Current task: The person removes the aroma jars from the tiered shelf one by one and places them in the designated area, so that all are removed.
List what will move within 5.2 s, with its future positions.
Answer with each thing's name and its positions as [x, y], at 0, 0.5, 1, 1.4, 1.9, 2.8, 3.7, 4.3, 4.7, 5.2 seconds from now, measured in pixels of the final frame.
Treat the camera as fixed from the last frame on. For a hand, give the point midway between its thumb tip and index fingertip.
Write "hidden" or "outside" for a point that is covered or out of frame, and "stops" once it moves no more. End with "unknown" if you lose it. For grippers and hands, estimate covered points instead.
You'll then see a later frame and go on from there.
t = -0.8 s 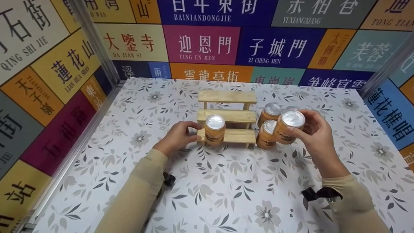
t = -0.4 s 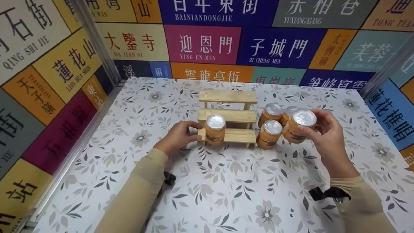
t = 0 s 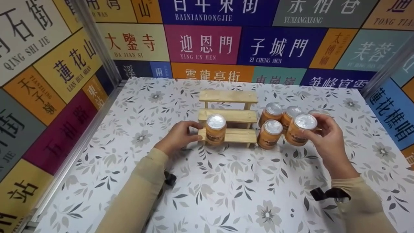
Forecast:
orange jar with silver lid: [300, 129] [296, 135] [293, 136] stops
right hand: [308, 120] [303, 125] [299, 127] [299, 127] [299, 127] [286, 121] [244, 121] [230, 121] [226, 121] [223, 121]

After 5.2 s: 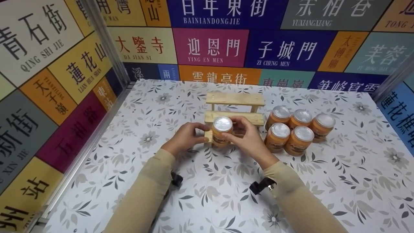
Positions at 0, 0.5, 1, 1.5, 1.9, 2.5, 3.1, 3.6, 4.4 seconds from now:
orange jar with silver lid: [222, 131] [223, 132] [227, 134] [243, 134] [251, 136] [267, 133] [285, 130] [307, 126] [330, 130]
right hand: [229, 124] [227, 124] [233, 125] [249, 125] [258, 127] [275, 124] [294, 120] [317, 116] [340, 120]

